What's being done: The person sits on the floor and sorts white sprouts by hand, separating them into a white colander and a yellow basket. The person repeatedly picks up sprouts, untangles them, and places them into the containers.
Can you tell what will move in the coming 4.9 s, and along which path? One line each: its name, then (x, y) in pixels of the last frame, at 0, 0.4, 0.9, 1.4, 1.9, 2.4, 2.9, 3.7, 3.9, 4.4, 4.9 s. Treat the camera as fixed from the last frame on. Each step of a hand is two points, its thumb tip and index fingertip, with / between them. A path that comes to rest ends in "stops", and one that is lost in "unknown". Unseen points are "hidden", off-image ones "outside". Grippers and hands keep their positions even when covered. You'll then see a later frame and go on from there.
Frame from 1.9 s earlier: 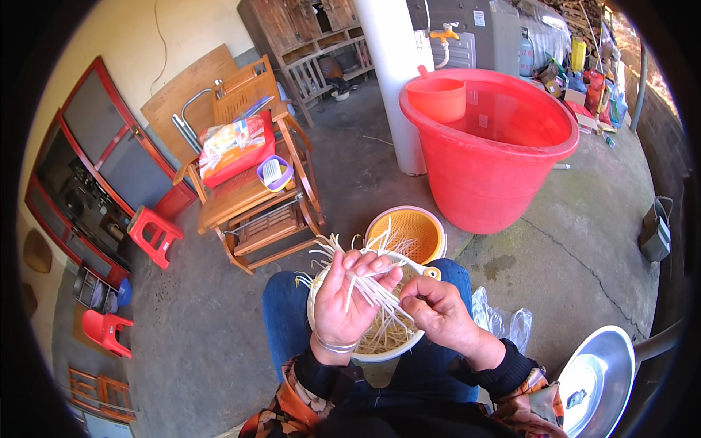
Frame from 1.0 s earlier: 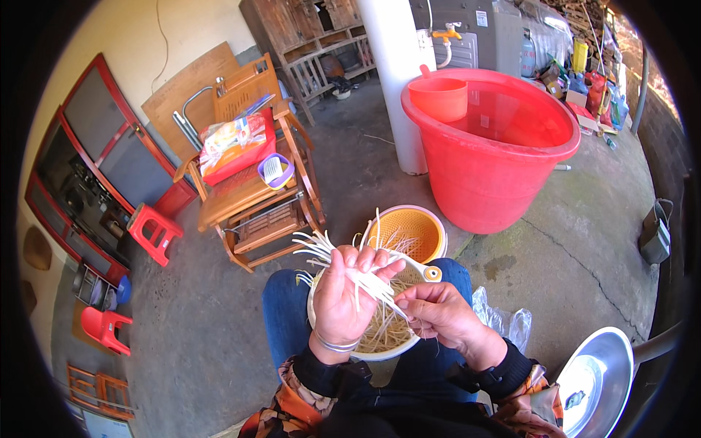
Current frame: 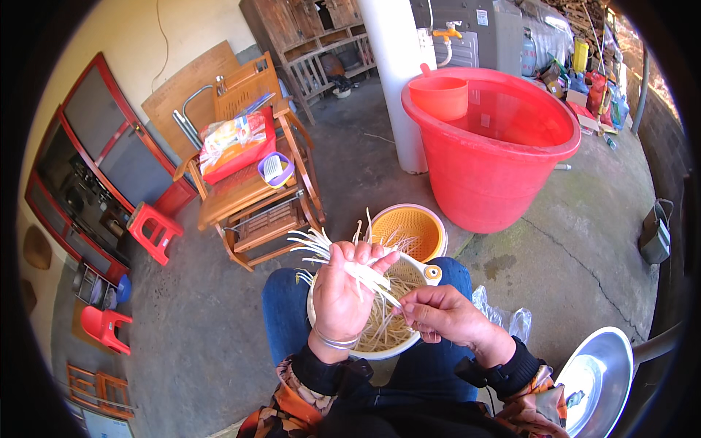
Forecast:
bunch of white bean sprouts: (357, 270) (369, 270) (389, 262) (390, 234) (391, 229) hidden hidden hidden hidden hidden hidden
left hand: (331, 246)/(352, 261) (345, 245)/(366, 262) (382, 235)/(391, 244) (392, 219)/(400, 216) (393, 213)/(395, 218) (384, 190)/(391, 191) (365, 303)/(358, 304) (402, 323)/(383, 315) (392, 330)/(372, 321) (379, 317)/(370, 320) (381, 304)/(377, 306)
right hand: (407, 307)/(398, 312) (421, 297)/(417, 301) (514, 293)/(513, 298) (514, 338)/(511, 336) (494, 359)/(492, 360) (506, 341)/(508, 338) (504, 309)/(501, 311) (437, 284)/(433, 276) (442, 288)/(437, 282) (438, 292)/(433, 287) (440, 295)/(434, 291)

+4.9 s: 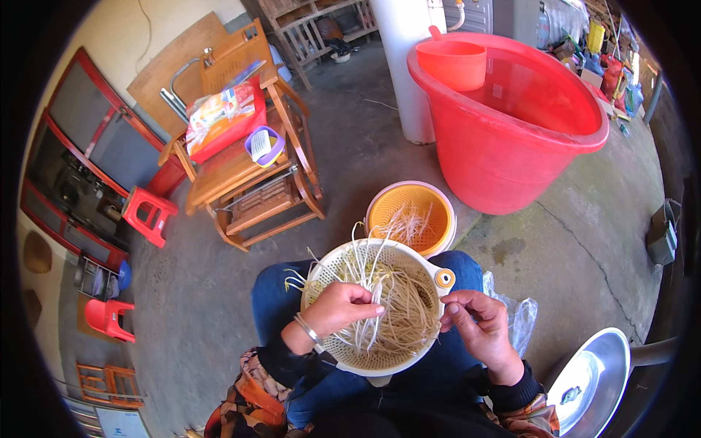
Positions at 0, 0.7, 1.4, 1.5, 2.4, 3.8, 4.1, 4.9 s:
bunch of white bean sprouts: (373, 308) (370, 316) (368, 310) (369, 310) (379, 319) (381, 321) (380, 320) (363, 275)
left hand: (383, 309)/(378, 309) (371, 320)/(381, 322) (368, 312)/(378, 318) (369, 311)/(379, 317) (384, 321)/(389, 329) (382, 324)/(387, 332) (382, 324)/(386, 332) (356, 262)/(372, 260)
right hand: (451, 306)/(444, 301) (412, 301)/(406, 291) (417, 311)/(412, 301) (418, 310)/(413, 300) (422, 294)/(410, 279) (422, 298)/(415, 290) (423, 298)/(418, 288) (415, 301)/(407, 307)

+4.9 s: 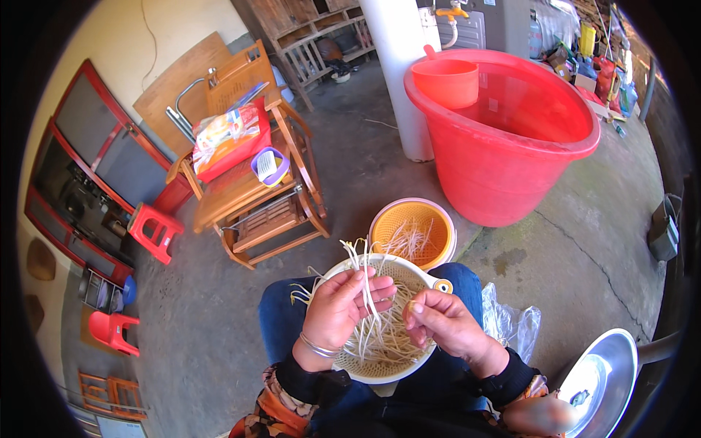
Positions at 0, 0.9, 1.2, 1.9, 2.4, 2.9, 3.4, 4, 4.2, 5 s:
bunch of white bean sprouts: (366, 287) (368, 281) (366, 279) (355, 269) (373, 265) hidden hidden hidden hidden hidden
bunch of white bean sprouts: hidden hidden hidden hidden hidden hidden hidden hidden (360, 273) (347, 287)
left hand: (359, 274)/(374, 272) (366, 270)/(376, 270) (363, 264)/(372, 264) (348, 261)/(356, 256) (367, 254)/(378, 253) (384, 207)/(381, 205) (361, 300)/(355, 304) (367, 284)/(361, 296) (373, 274)/(357, 290) (358, 296)/(364, 286)
right hand: (415, 309)/(408, 315) (406, 304)/(400, 307) (396, 315)/(389, 315) (400, 310)/(393, 312) (417, 299)/(414, 303) (522, 287)/(523, 287) (512, 307)/(510, 309) (493, 329)/(495, 320) (493, 319)/(493, 313) (400, 308)/(392, 294)

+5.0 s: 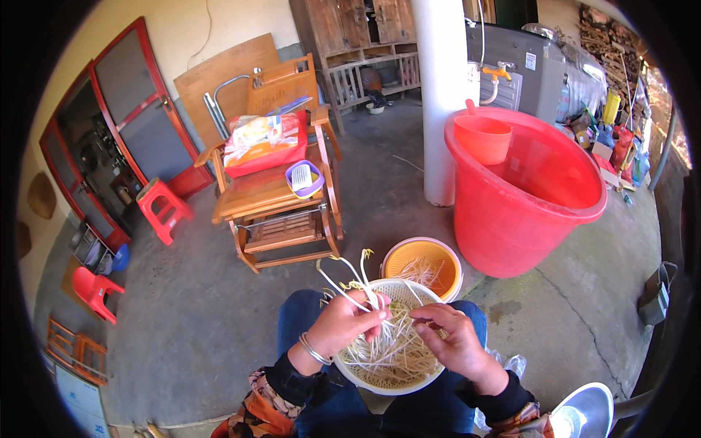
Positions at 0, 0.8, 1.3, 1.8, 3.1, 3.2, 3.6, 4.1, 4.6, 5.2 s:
bunch of white bean sprouts: (373, 303) (398, 317) (398, 321) (392, 314) (405, 318) (404, 319) (402, 321) (406, 329) (405, 334) (395, 326)
left hand: (383, 313)/(388, 305) (406, 326)/(407, 308) (402, 327)/(405, 323) (398, 318)/(402, 318) (406, 326)/(404, 318) (406, 328)/(403, 319) (401, 327)/(400, 321) (401, 335)/(399, 332) (400, 342)/(399, 341) (388, 333)/(394, 341)
right hand: (419, 329)/(414, 315) (402, 323)/(405, 316) (407, 323)/(408, 323) (416, 322)/(414, 315) (423, 318)/(426, 312) (423, 320)/(426, 313) (430, 322)/(431, 315) (427, 328)/(421, 318) (451, 297)/(445, 297) (428, 322)/(423, 317)

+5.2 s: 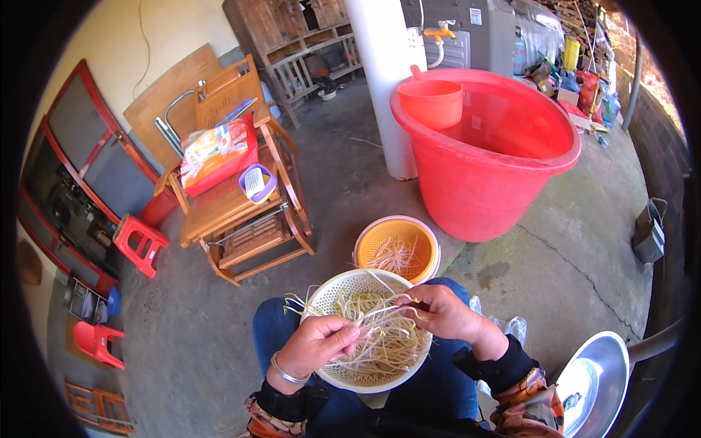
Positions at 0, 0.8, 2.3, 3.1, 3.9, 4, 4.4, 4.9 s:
bunch of white bean sprouts: (365, 321) (358, 314) (362, 316) (370, 321) (368, 323) (367, 320) (343, 301) (350, 301)
left hand: (357, 331)/(366, 337) (351, 317)/(368, 328) (359, 316)/(362, 330) (370, 326)/(370, 333) (364, 326)/(362, 326) (363, 321)/(366, 324) (339, 297)/(353, 282) (353, 299)/(363, 289)
right hand: (401, 310)/(395, 305) (405, 306)/(400, 304) (412, 315)/(407, 316) (417, 303)/(417, 303) (430, 298)/(426, 301) (438, 284)/(433, 284) (401, 309)/(395, 312) (367, 330)/(372, 324)

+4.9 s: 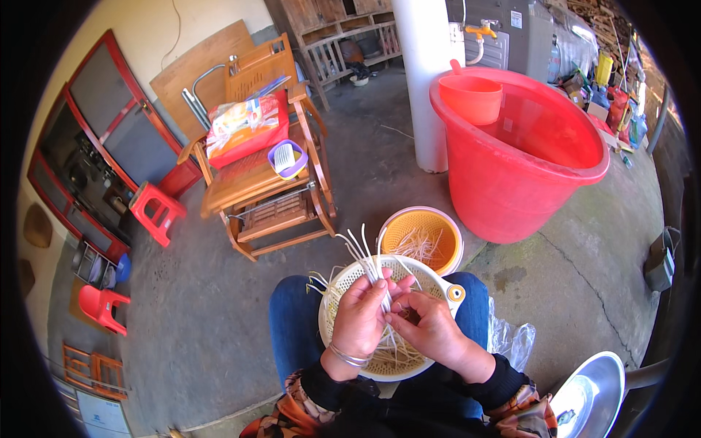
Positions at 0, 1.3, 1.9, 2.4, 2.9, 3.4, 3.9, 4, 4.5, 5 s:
bunch of white bean sprouts: (378, 285) (373, 274) (372, 276) (356, 275) (359, 274) (363, 273) (373, 274) (367, 274) (357, 272) (356, 274)
left hand: (382, 283)/(392, 274) (372, 269)/(381, 262) (367, 270)/(379, 263) (337, 257)/(348, 251) (340, 258)/(350, 251) (347, 259)/(359, 253) (361, 262)/(372, 254) (356, 262)/(366, 254) (341, 254)/(351, 248) (336, 253)/(347, 247)
right hand: (391, 316)/(396, 311) (395, 311)/(396, 306) (409, 302)/(409, 304) (424, 301)/(417, 299) (419, 297)/(418, 298) (406, 303)/(406, 296) (403, 297)/(407, 294) (415, 290)/(416, 289) (406, 314)/(404, 316) (407, 304)/(404, 305)

